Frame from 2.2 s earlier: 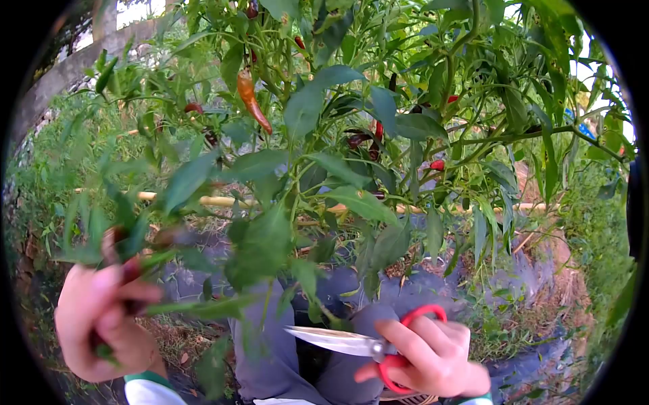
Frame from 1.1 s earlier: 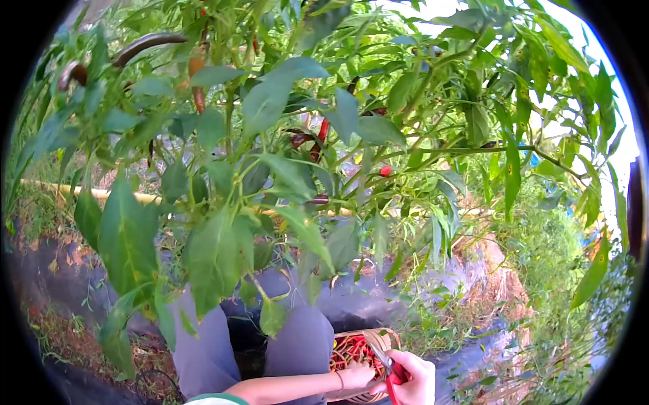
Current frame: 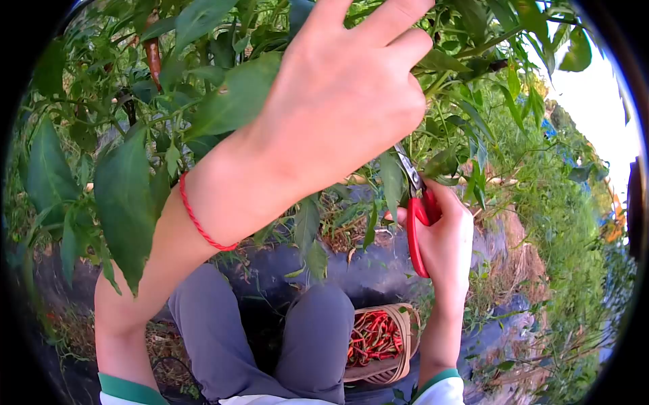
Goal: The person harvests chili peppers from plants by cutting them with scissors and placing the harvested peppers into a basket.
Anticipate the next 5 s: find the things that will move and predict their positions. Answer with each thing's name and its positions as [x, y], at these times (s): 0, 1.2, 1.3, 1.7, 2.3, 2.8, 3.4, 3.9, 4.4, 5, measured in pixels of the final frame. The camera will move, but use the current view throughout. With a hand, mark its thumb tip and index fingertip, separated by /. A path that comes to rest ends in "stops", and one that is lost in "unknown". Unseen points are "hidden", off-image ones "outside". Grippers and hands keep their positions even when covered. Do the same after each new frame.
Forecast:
red-handled scissors: [417, 194] [428, 200] [427, 205] [436, 288] [501, 356] [432, 351] [341, 286] [330, 203] [346, 188] [313, 174]
dark red chili pepper: hidden hidden hidden hidden hidden hidden hidden hidden [315, 74] [302, 88]
left hand: [396, 87]/[382, 77] [390, 99]/[389, 84] [398, 97]/[397, 83] [394, 218]/[381, 195] [386, 361]/[397, 353] [384, 345]/[380, 340] [256, 156]/[292, 111] [327, 89]/[316, 83] [326, 59]/[321, 54] [313, 53]/[310, 47]
right hand: [395, 212]/[425, 178] [403, 204]/[421, 185] [408, 203]/[425, 189] [404, 295]/[433, 258] [476, 359]/[502, 321] [397, 380]/[420, 328] [309, 313]/[332, 262] [310, 226]/[347, 209] [336, 209]/[370, 200] [321, 190]/[325, 170]

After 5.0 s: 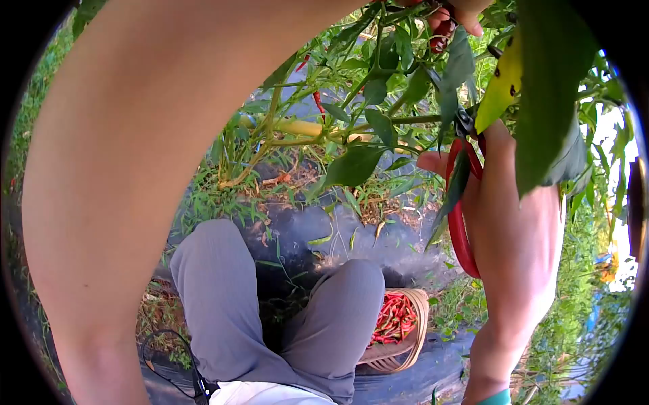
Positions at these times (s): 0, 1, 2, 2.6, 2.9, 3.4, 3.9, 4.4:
red-handled scissors: [462, 137] [483, 147] [478, 135] [471, 388] [468, 340] [428, 257] [366, 115] [366, 113]
thin red chili pepper: [318, 103] [318, 103] [318, 103] [318, 103] [318, 103] [318, 103] [337, 114] [356, 126]
left hand: [474, 6]/outside outside outside [531, 311]/[546, 296] [396, 350]/[398, 343] [349, 205]/[351, 193] [328, 113]/[312, 100] [331, 99]/[334, 97]
right hand: [465, 159]/[484, 138] [434, 190]/[494, 143] [449, 163]/[483, 124] [453, 355]/[463, 333] [450, 358]/[472, 336] [406, 265]/[423, 242] [348, 119]/[365, 113] [352, 118]/[367, 99]

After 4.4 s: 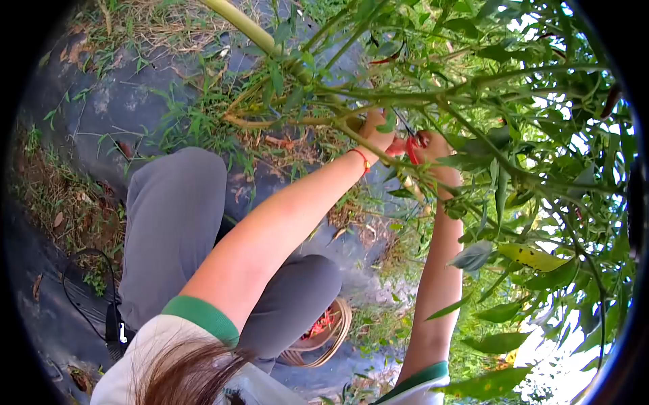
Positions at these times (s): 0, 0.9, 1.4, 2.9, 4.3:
red-handled scissors: [412, 144] [408, 151] [414, 316] [388, 312] [418, 298]
thin red chili pepper: [396, 148] [377, 177] hidden hidden hidden
left hand: [394, 112]/[396, 112] [378, 147]/[383, 158] [402, 278]/[408, 272] [437, 190]/[436, 182] [393, 308]/[391, 302]
right hand: [400, 141]/[418, 132] [400, 148]/[413, 137] [403, 311]/[417, 299] [380, 321]/[390, 304] [413, 295]/[416, 292]

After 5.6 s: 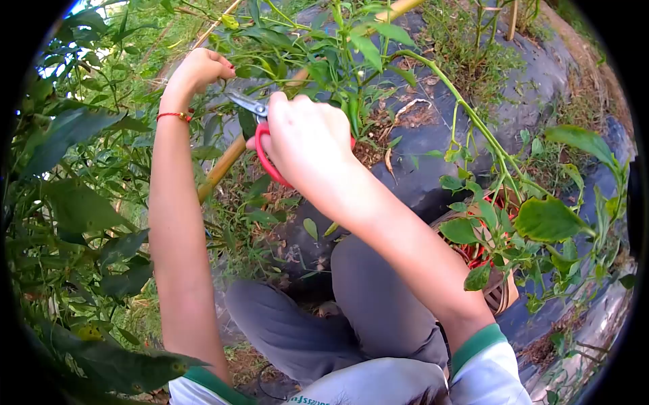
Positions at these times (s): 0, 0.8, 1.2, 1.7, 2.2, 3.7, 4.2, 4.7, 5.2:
red-handled scissors: [262, 113] [244, 102] [248, 158] [263, 175] [258, 174] [258, 201] [170, 278] [94, 363] hidden
small red chili pepper: [230, 68] [224, 64] [190, 127] hidden hidden hidden hidden hidden hidden
left hand: [234, 73]/[226, 72] [233, 55]/[225, 61] [178, 119]/[186, 102] [188, 87]/[181, 87] [176, 109]/[170, 106] [195, 45]/[194, 39] unknown
right hand: [256, 133]/[286, 117] [236, 115]/[263, 95] [234, 182]/[265, 152] [251, 197]/[269, 169] [247, 195]/[264, 170] [209, 176]/[239, 148] unknown

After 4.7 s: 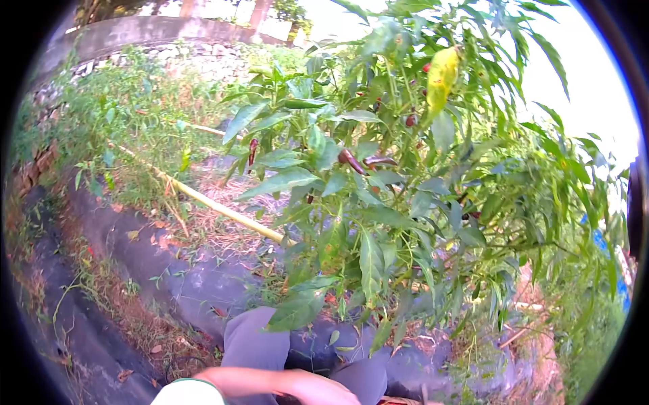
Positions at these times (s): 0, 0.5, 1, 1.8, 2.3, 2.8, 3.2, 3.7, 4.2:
red-handled scissors: [424, 290] [446, 249] [496, 210] [492, 112] [499, 114] [487, 109] [483, 108] [468, 103] [488, 108]
red chili pepper with green stem: [427, 68] [427, 68] [427, 68] [427, 68] [427, 68] hidden hidden hidden [367, 22]
left hand: outside [321, 160]/[356, 99] [418, 41]/[425, 39] [441, 60]/[433, 56] [454, 77]/[429, 54] [454, 68]/[444, 60] [441, 75]/[443, 70] [461, 59]/[444, 59] [381, 1]/[372, 39]
right hand: outside/[435, 397] [387, 312]/[450, 246] [463, 245]/[497, 204] [491, 117]/[515, 113] [487, 132]/[512, 113] [472, 126]/[503, 109] [470, 125]/[498, 109] [456, 113]/[481, 95] [475, 139]/[506, 108]

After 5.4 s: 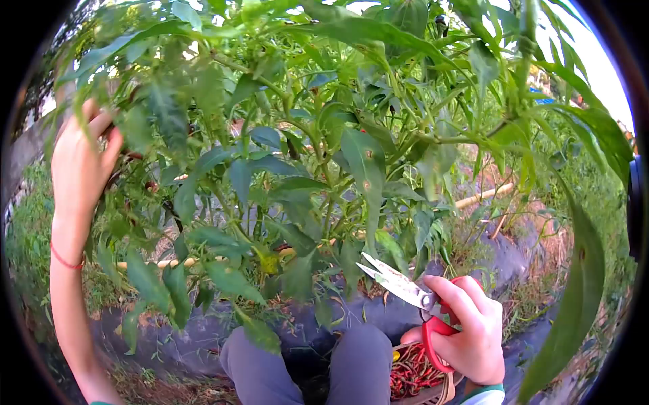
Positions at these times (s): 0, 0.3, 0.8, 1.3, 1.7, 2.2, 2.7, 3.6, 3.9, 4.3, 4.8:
red-handled scissors: [427, 302] [419, 350] outside [156, 307] [147, 243] [138, 259] [144, 272] [163, 273] [160, 245] [155, 234] [169, 237]
wrinkled dark red chili pepper: hidden hidden [107, 261] [113, 237] [117, 249] [113, 271] [91, 278] hidden hidden hidden hidden
left hand: [107, 130]/[105, 121] [72, 168]/[73, 151] [53, 301]/[44, 277] [116, 218]/[122, 224] [126, 228]/[131, 232] [123, 251]/[124, 243] [109, 258]/[113, 246] [194, 239]/[197, 232] [187, 201]/[192, 189] [166, 212]/[188, 213] [142, 197]/[138, 188]
right hand: [409, 336]/[433, 283] [442, 394]/[385, 354] outside [147, 312]/[158, 305] [136, 242]/[151, 252] [131, 256]/[142, 269] [138, 277]/[144, 274] [151, 273]/[175, 278] [148, 243]/[172, 252] [147, 238]/[162, 233] [161, 248]/[175, 232]

